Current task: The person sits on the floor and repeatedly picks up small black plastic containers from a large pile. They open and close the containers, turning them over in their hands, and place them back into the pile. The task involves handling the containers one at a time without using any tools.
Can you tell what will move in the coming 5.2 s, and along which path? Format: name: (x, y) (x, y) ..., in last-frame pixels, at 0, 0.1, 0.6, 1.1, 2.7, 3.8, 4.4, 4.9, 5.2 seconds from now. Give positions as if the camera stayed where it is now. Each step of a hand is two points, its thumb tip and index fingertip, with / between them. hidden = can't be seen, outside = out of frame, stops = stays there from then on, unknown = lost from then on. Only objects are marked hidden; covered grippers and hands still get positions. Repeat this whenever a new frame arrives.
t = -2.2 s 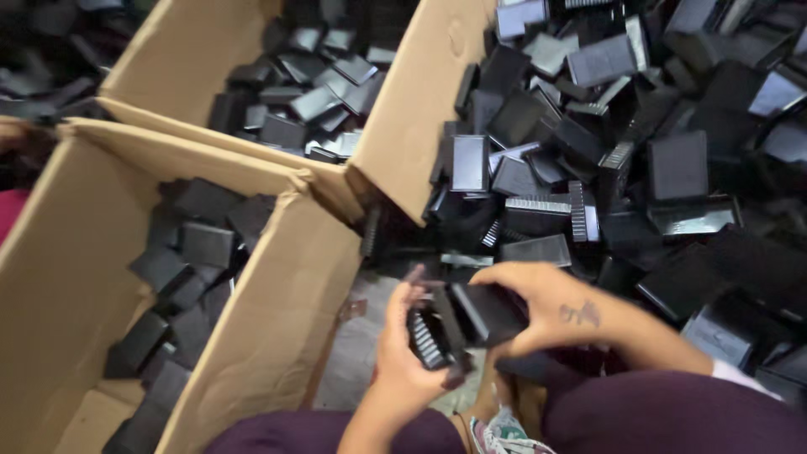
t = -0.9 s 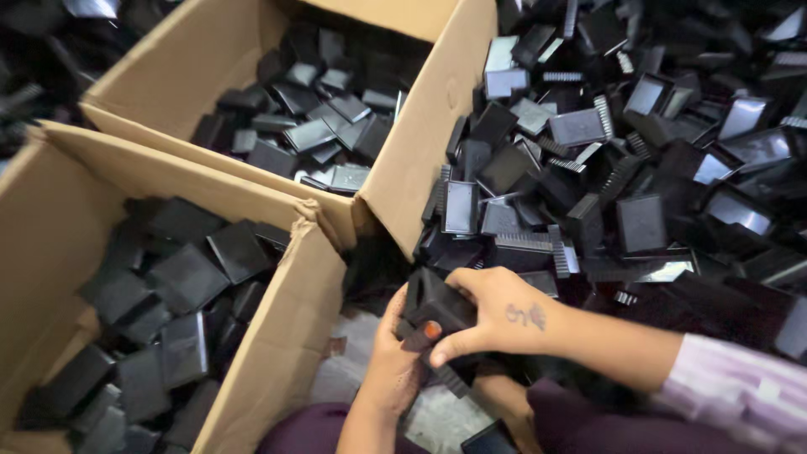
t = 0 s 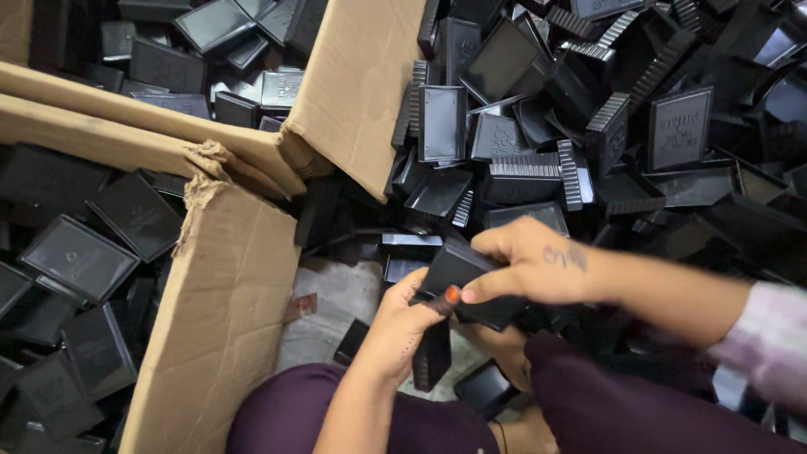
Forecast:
black ribbed plastic lid: (473, 284) (491, 274) hidden hidden hidden hidden hidden hidden hidden
black plastic container half: (431, 351) (422, 347) (400, 277) (401, 271) hidden hidden hidden hidden hidden
black plastic container lid: (462, 48) (462, 48) (460, 47) (417, 260) hidden hidden hidden hidden hidden
black plastic container base: hidden hidden hidden hidden hidden (386, 258) (505, 294) (452, 258) (442, 263)
black plastic container lid: hidden hidden hidden hidden hidden (459, 252) (547, 247) (489, 258) (476, 265)
left hand: (453, 295)/(454, 278) (440, 291)/(440, 265) (370, 244)/(404, 247) (379, 234)/(406, 220) (420, 276)/(366, 261) (411, 271)/(376, 230) (495, 318)/(492, 251) (484, 286)/(468, 229) (477, 306)/(454, 234)
right hand: (468, 297)/(474, 280) (479, 286)/(501, 262) (473, 111)/(459, 100) (436, 324)/(452, 269) (376, 241)/(377, 240) (485, 254)/(485, 238) (577, 239)/(589, 231) (499, 305)/(488, 240) (485, 316)/(476, 222)

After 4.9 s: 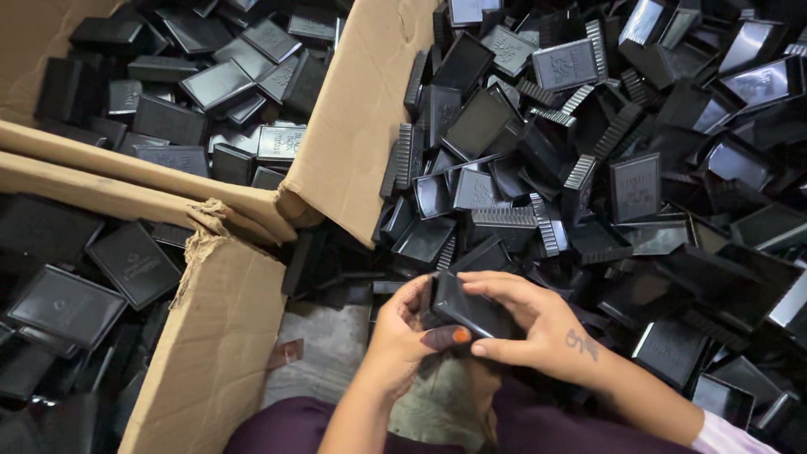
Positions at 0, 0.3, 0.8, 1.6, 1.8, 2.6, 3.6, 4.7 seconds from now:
black ribbed plastic container: hidden hidden hidden hidden (486, 183) (530, 235) (469, 282) (509, 318)
glossy black container base: hidden hidden hidden hidden hidden (471, 272) (438, 268) hidden
left hand: (465, 336)/(449, 280) (459, 356)/(437, 285) (430, 339)/(419, 303) (315, 126)/(219, 73) (459, 266)/(425, 205) (492, 303)/(432, 226) (480, 311)/(428, 242) (454, 299)/(443, 289)
right hand: (480, 354)/(467, 292) (467, 366)/(456, 274) (468, 321)/(473, 294) (502, 221)/(500, 206) (509, 205)/(523, 193) (561, 245)/(579, 195) (499, 330)/(476, 260) (549, 302)/(535, 270)

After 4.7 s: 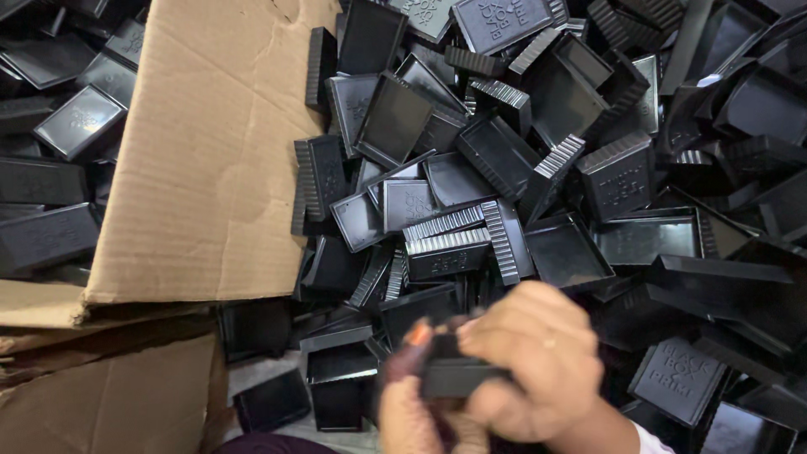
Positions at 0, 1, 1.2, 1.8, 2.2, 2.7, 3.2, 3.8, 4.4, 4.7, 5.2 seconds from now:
black ribbed plastic container: (460, 372) (278, 169) stops
black ribbed plastic lid: hidden (484, 153) (456, 172) (443, 181) (413, 246) hidden hidden hidden hidden hidden hidden
black ribbed plastic container: hidden hidden (428, 306) (400, 316) (442, 322) (426, 319) (362, 294) (409, 331) (237, 250) (355, 301) (355, 301)
black plastic container half: hidden hidden hidden (522, 172) (522, 172) (499, 176) (494, 279) (433, 356) hidden hidden hidden
left hand: (395, 350)/(390, 328) (453, 325)/(409, 304) (460, 341)/(410, 317) (420, 341)/(375, 271) (471, 333)/(416, 260) (458, 340)/(397, 276) (387, 332)/(351, 256) (423, 330)/(380, 264) (255, 225)/(138, 178) (235, 219)/(123, 157) (241, 278)/(148, 212)
right hand: (476, 400)/(469, 330) (456, 225)/(468, 188) (483, 202)/(488, 196) (464, 215)/(477, 190) (432, 298)/(424, 249) (441, 219)/(451, 208) (516, 261)/(481, 252) (445, 388)/(432, 309) outside/(593, 181) outside/(769, 138) outside/(647, 244)

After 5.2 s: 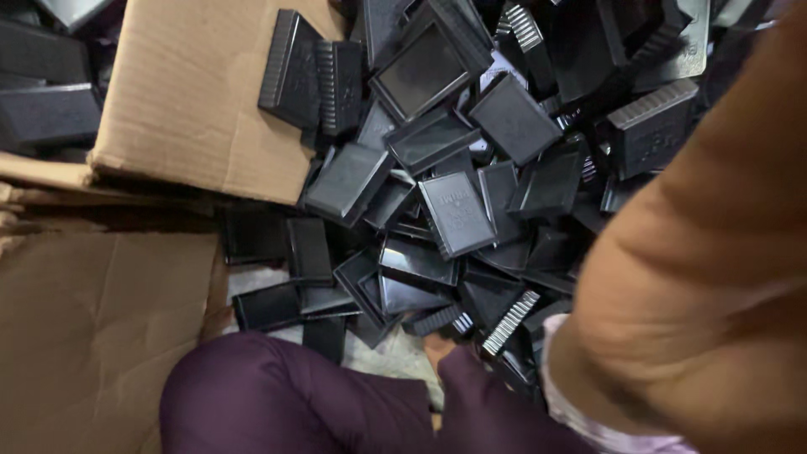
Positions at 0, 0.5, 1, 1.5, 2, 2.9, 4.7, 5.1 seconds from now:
black ribbed plastic container: (347, 183) (361, 167) (285, 8) hidden hidden hidden hidden hidden
black embossed plastic lid: (456, 214) (446, 205) (434, 208) (492, 226) (432, 247) (406, 254) hidden hidden
black plastic container base: hidden hidden hidden (419, 191) (405, 246) (378, 250) hidden hidden
black embossed plastic lid: hidden hidden hidden (400, 110) (400, 110) (400, 110) (500, 135) (473, 165)
left hand: (248, 177)/(156, 88) (341, 208)/(350, 160) (367, 153)/(341, 88) (429, 232)/(415, 144) (424, 299)/(401, 201) (377, 248)/(388, 192) (307, 122)/(233, 9) (321, 140)/(301, 67)
right hand: (694, 414)/(709, 76) (440, 259)/(461, 201) (435, 262)/(457, 221) (481, 282)/(498, 201) (433, 327)/(452, 230) (406, 333)/(411, 236) (414, 177)/(432, 117) (450, 225)/(491, 144)

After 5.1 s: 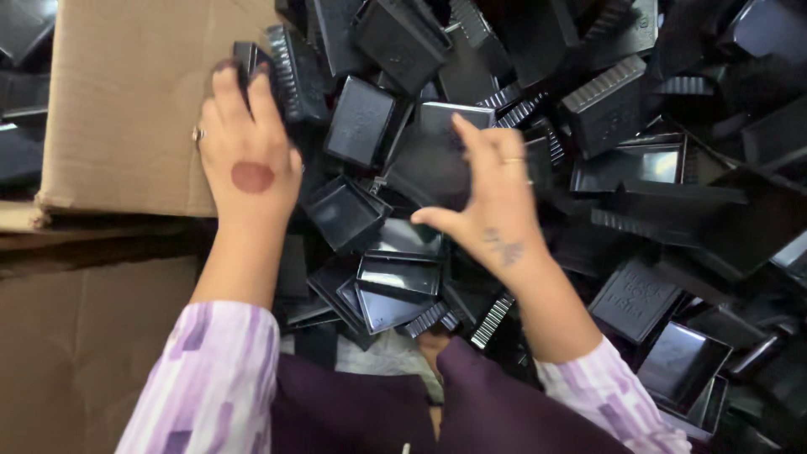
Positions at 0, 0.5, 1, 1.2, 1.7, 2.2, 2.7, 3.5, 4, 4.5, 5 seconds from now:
black ribbed plastic container: (250, 69) (352, 222) (381, 155) (381, 155) (381, 155) (381, 155) (381, 155) (381, 155) (381, 155) (377, 160) (425, 158)
black embossed plastic lid: (439, 158) (425, 191) (541, 168) (578, 151) (455, 238) (405, 271) (403, 256) (370, 269) (383, 310) (137, 229) hidden
black plastic container base: hidden hidden (406, 226) (335, 239) (329, 235) (336, 251) (331, 259) (355, 272) (380, 317) hidden hidden
glossy black container base: hidden hidden hidden hidden hidden hidden (312, 207) (329, 94) stops
left hand: (289, 148)/(256, 75) (370, 229)/(312, 180) (414, 250)/(395, 204) (330, 261)/(285, 221) (328, 252)/(304, 219) (340, 274)/(310, 242) (336, 274)/(311, 223) (374, 325)/(343, 216) (328, 256)/(338, 257) (207, 204)/(143, 178) (298, 262)/(251, 254)
right hand: (426, 220)/(456, 135) (440, 212)/(457, 176) (515, 195)/(581, 168) (535, 180)/(614, 174) (457, 300)/(506, 197) (396, 301)/(425, 213) (394, 327)/(420, 211) (397, 340)/(388, 253) (386, 355)/(416, 295) (413, 194)/(360, 133) (428, 221)/(411, 119)

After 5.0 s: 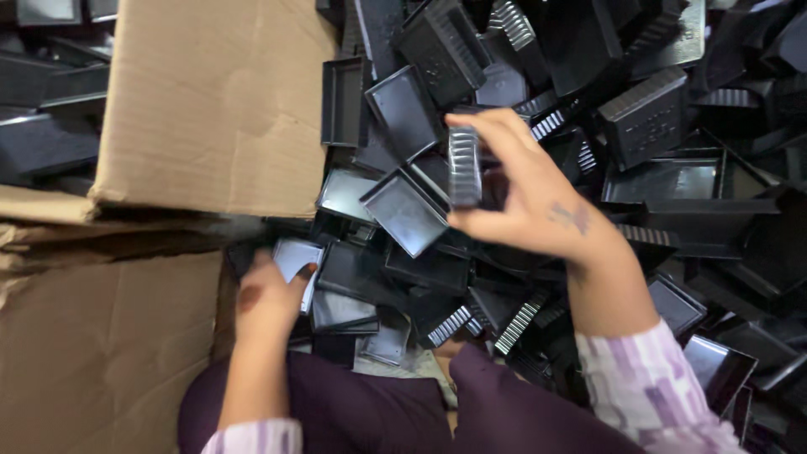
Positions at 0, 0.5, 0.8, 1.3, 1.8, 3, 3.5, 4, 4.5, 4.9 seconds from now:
black ribbed plastic container: (467, 164) (430, 290) (419, 222) hidden hidden hidden hidden hidden hidden hidden
glossy black container base: (406, 111) (406, 111) (406, 111) (390, 106) hidden hidden hidden hidden hidden hidden
black plastic container base: (295, 267) (372, 270) (359, 316) (360, 287) (347, 271) (334, 215) (349, 208) (357, 221) (365, 197) (364, 214)
black ribbed plastic lid: (441, 53) (441, 53) (441, 53) (441, 53) (425, 96) (394, 214) (396, 198) hidden hidden hidden
black ribbed plastic lid: (345, 101) (345, 101) (345, 101) (345, 101) (345, 101) (345, 101) (345, 101) (347, 94) (385, 196) (374, 205)
left hand: (318, 262)/(271, 252) (380, 307)/(381, 269) (324, 304)/(355, 285) (351, 295)/(341, 258) (328, 271)/(334, 265) (390, 251)/(358, 178) (380, 221)/(365, 190) (337, 203)/(360, 191) (386, 227)/(375, 182) (372, 231)/(370, 186)
right hand: (460, 226)/(449, 124) (425, 353)/(419, 260) (413, 246)/(414, 196) (361, 119)/(381, 59) (411, 118)/(427, 60) (424, 278)/(398, 166) (382, 202)/(393, 170) (388, 134)/(343, 107) (371, 187)/(363, 148) (376, 246)/(361, 171)

